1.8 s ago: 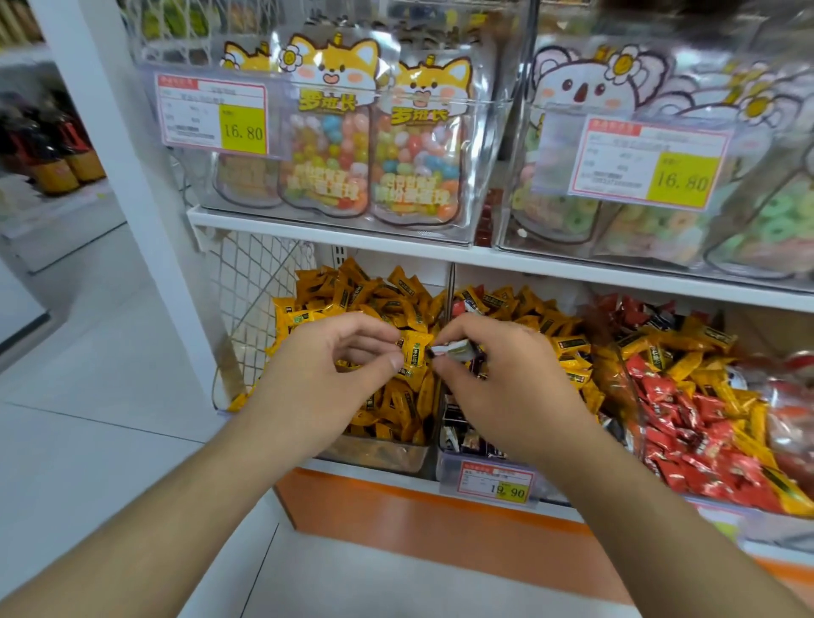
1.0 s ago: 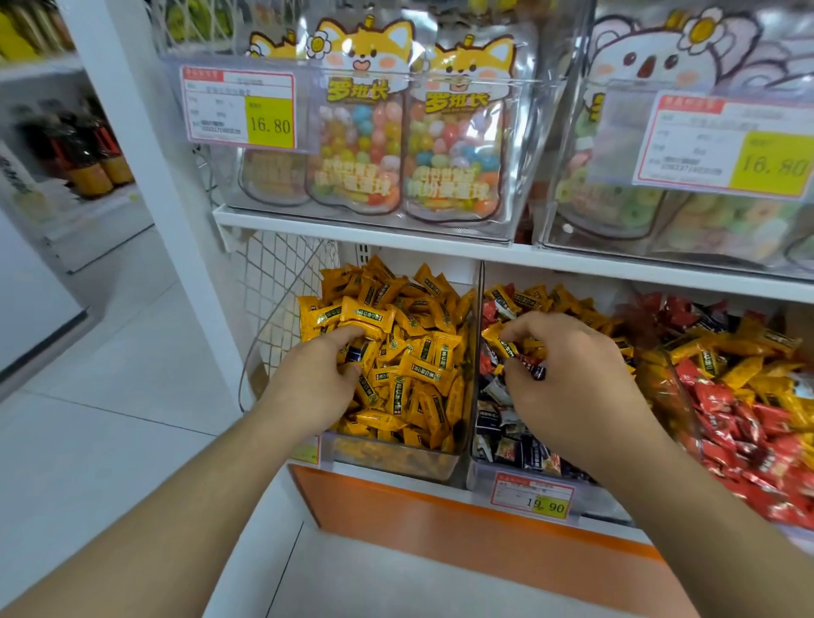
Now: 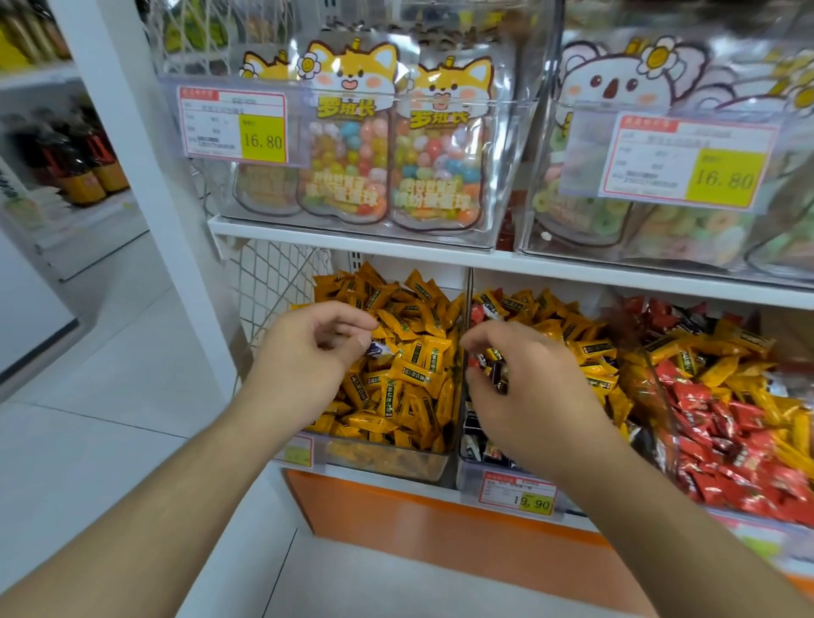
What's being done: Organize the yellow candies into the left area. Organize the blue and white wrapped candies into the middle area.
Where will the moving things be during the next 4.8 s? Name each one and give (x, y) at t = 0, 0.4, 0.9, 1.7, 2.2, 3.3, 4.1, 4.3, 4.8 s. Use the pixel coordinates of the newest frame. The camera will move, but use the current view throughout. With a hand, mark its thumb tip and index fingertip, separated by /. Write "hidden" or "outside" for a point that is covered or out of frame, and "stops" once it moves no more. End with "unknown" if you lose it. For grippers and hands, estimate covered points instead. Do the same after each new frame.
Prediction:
blue and white wrapped candy: (378, 348) (458, 358) hidden hidden hidden hidden hidden hidden hidden
left hand: (366, 333)/(378, 322) (422, 354)/(436, 337) (280, 378)/(296, 370) (276, 406)/(281, 383) (266, 402)/(278, 386) (266, 401)/(275, 403) (310, 387)/(316, 379) (357, 383)/(357, 341) (402, 394)/(396, 356)
right hand: (468, 372)/(458, 346) (475, 368)/(471, 365) (437, 370)/(423, 342) (351, 373)/(341, 355) (336, 370)/(328, 346) (355, 333)/(358, 315) (348, 402)/(335, 322) (391, 381)/(374, 306) (448, 379)/(445, 322)

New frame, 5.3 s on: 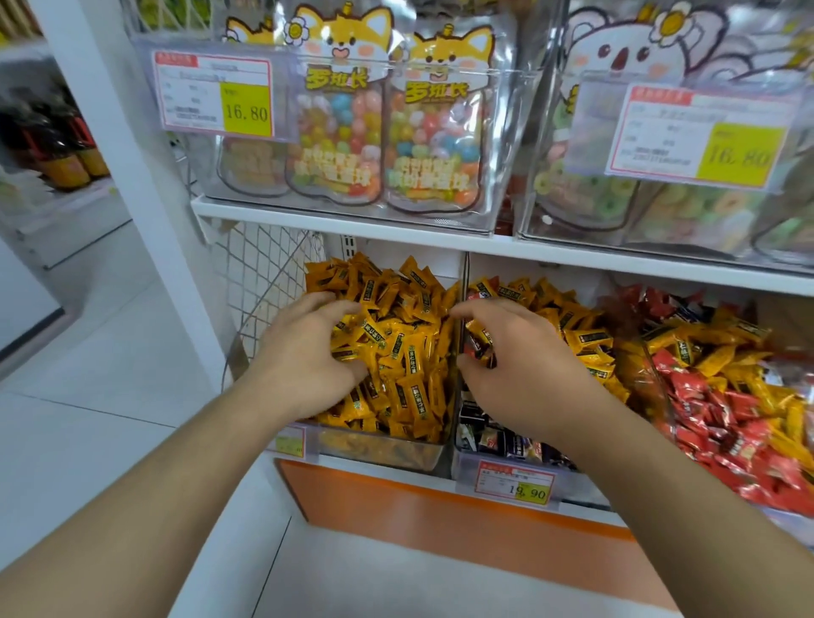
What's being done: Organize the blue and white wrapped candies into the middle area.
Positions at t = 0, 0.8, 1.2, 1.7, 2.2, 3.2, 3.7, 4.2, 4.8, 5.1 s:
yellow wrapped candy: hidden hidden hidden hidden hidden (567, 365) (562, 345) hidden hidden hidden
yellow wrapped candy: hidden hidden hidden hidden hidden hidden hidden hidden (593, 355) (529, 359)
left hand: (366, 362)/(363, 298) (405, 377)/(400, 347) (377, 330)/(369, 306) (492, 366)/(490, 316) (487, 334)/(488, 306) (488, 362)/(499, 324) (563, 379)/(545, 319) (461, 336)/(457, 291) (504, 363)/(509, 325) (555, 380)/(543, 325)
right hand: (462, 352)/(450, 299) (554, 355)/(544, 321) (560, 343)/(547, 317) (563, 356)/(560, 295) (573, 323)/(560, 310) (554, 384)/(560, 351) (581, 344)/(601, 329) (602, 374)/(588, 347) (612, 350)/(610, 342) (553, 353)/(556, 340)

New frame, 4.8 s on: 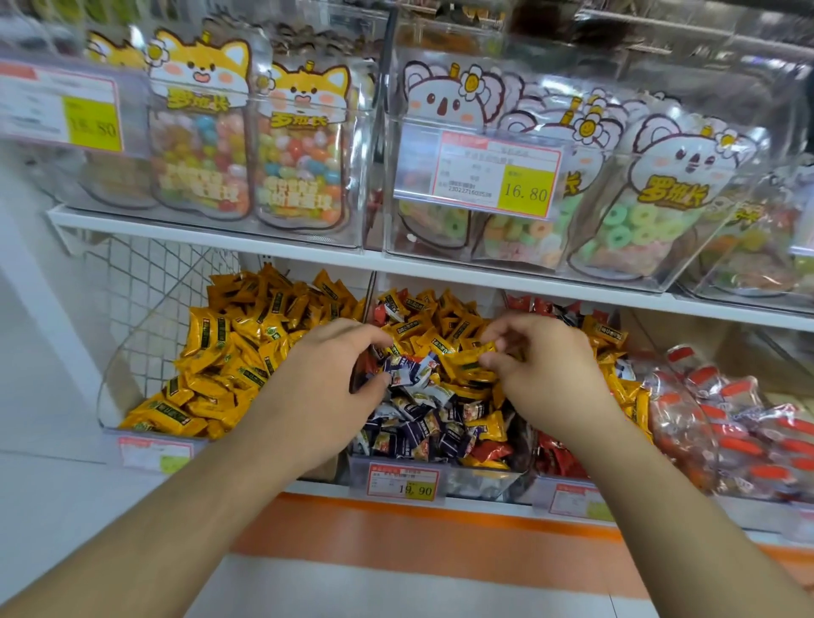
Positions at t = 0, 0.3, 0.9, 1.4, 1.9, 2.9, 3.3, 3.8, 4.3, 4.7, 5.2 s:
yellow wrapped candy: (471, 359) (403, 364) hidden hidden hidden hidden hidden hidden hidden hidden hidden
yellow wrapped candy: hidden hidden (471, 366) (435, 340) hidden hidden hidden hidden hidden hidden hidden
yellow wrapped candy: hidden hidden hidden hidden hidden (461, 352) (407, 342) hidden hidden hidden hidden
yellow wrapped candy: hidden hidden hidden hidden hidden hidden hidden (382, 340) (385, 340) (381, 320) hidden
left hand: (388, 369)/(394, 334) (422, 382)/(418, 333) (391, 373)/(389, 327) (383, 367)/(393, 329) (352, 356)/(328, 288) (373, 380)/(376, 327) (412, 378)/(395, 319) (371, 369)/(364, 303) (373, 372)/(366, 310) (375, 355)/(361, 295) (369, 353)/(365, 298)
right hand: (487, 354)/(483, 347) (426, 358)/(427, 346) (458, 377)/(453, 355) (450, 322)/(449, 319) (459, 345)/(447, 314) (463, 373)/(458, 340) (393, 343)/(413, 332) (416, 333)/(408, 321) (391, 341)/(390, 332) (408, 312)/(412, 308) (428, 335)/(418, 318)

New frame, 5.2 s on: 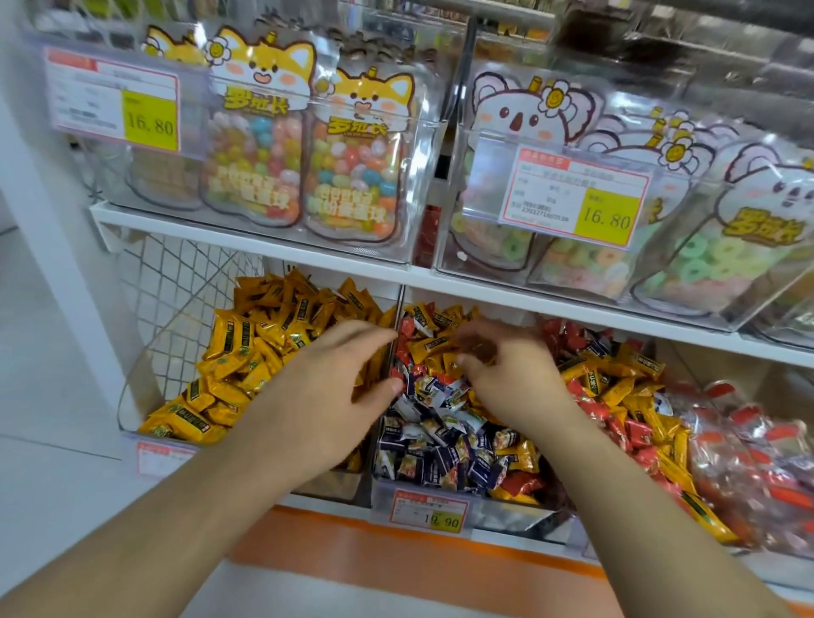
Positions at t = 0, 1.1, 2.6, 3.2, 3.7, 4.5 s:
left hand: (405, 372)/(402, 314) (363, 346)/(357, 318) (390, 369)/(400, 335) (503, 439)/(509, 405) (560, 435)/(552, 425) (369, 356)/(370, 337)
right hand: (461, 355)/(450, 336) (478, 333)/(465, 327) (466, 368)/(447, 366) (583, 403)/(563, 402) (597, 410)/(574, 409) (542, 396)/(519, 391)

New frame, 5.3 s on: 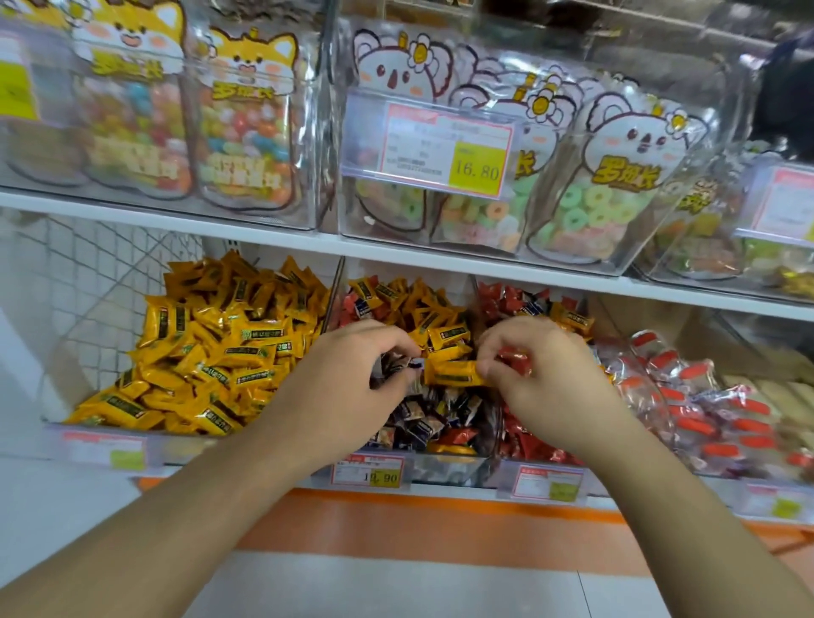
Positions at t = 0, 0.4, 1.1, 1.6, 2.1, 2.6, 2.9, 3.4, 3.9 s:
yellow wrapped candy: (454, 372) (331, 319) hidden hidden hidden hidden hidden hidden hidden
yellow wrapped candy: hidden hidden (449, 355) (310, 310) hidden hidden hidden hidden hidden
yellow wrapped candy: hidden hidden hidden hidden (444, 343) (401, 323) (332, 321) hidden hidden
yellow wrapped candy: hidden hidden hidden hidden hidden hidden hidden (440, 352) (381, 325)
left hand: (414, 366)/(423, 346) (348, 330)/(348, 293) (357, 350)/(369, 319) (315, 325)/(308, 292) (356, 360)/(355, 309) (352, 354)/(361, 304) (335, 349)/(339, 314) (352, 367)/(342, 307) (352, 346)/(349, 306)
right hand: (486, 365)/(486, 376) (442, 335)/(432, 329) (454, 366)/(458, 348) (439, 329)/(432, 305) (448, 365)/(435, 323) (388, 337)/(390, 310) (359, 321)/(352, 309) (432, 365)/(429, 334) (397, 337)/(390, 310)

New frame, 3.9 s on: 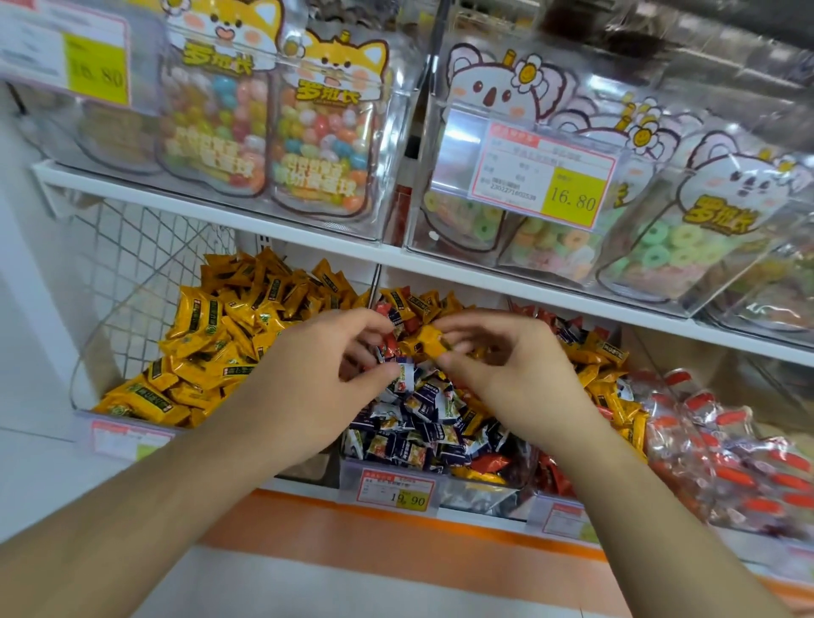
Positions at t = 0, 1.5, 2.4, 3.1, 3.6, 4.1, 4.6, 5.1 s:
yellow wrapped candy: hidden hidden hidden hidden (419, 349) (430, 351) (332, 323) hidden
left hand: (398, 361)/(396, 319) (359, 338)/(356, 317) (367, 362)/(375, 334) (347, 354)/(344, 299) (383, 380)/(394, 330) (376, 376)/(389, 334) (337, 336)/(337, 308) (373, 365)/(382, 322)
right hand: (442, 356)/(437, 327) (380, 371)/(377, 316) (445, 340)/(452, 334) (428, 353)/(417, 338) (440, 349)/(435, 336) (435, 361)/(435, 346) (417, 321)/(408, 309) (408, 344)/(405, 329)

